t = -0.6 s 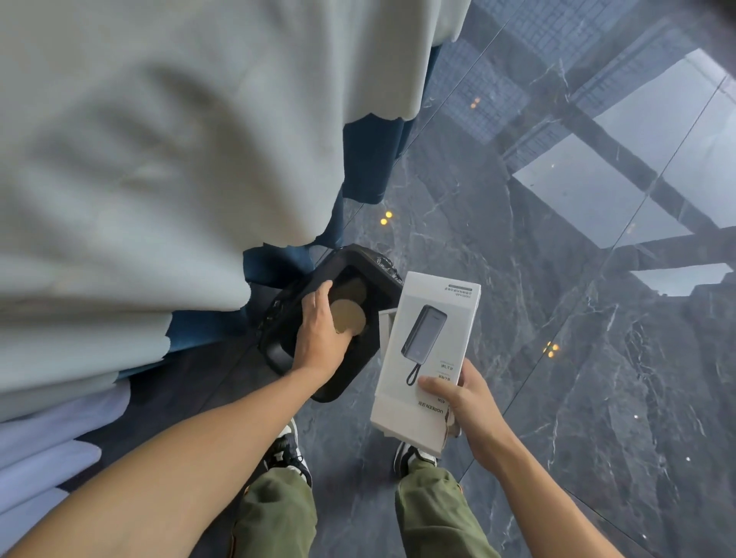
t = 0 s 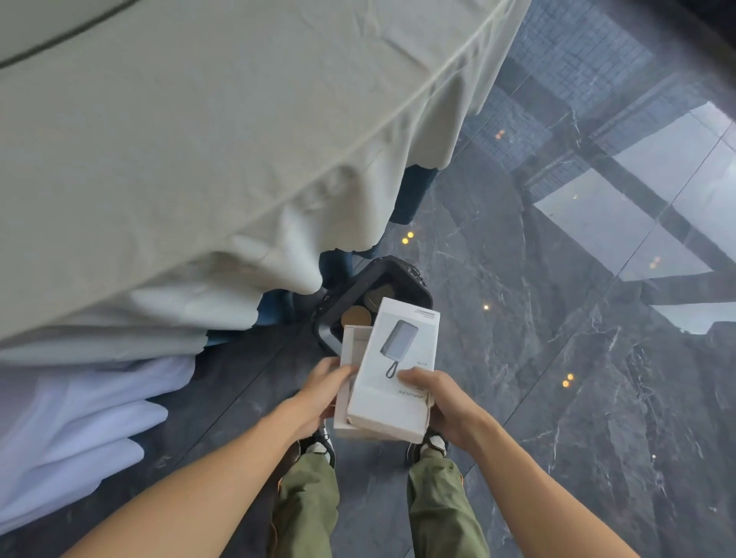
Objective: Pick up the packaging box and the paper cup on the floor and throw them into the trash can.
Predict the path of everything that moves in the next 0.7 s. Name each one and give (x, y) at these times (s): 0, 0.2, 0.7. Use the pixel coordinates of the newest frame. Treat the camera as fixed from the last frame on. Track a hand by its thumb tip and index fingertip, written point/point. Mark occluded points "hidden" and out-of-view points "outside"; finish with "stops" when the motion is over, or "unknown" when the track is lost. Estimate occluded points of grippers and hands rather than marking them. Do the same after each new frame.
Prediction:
white power bank box sleeve: (394, 368) (386, 365) (389, 345)
white inner box tray: (352, 380) (336, 399) (308, 385)
left hand: (355, 362)/(350, 363) (332, 375)/(328, 368) (292, 368)/(292, 359)
right hand: (403, 378)/(391, 379) (390, 372)/(386, 376) (398, 343)/(403, 345)

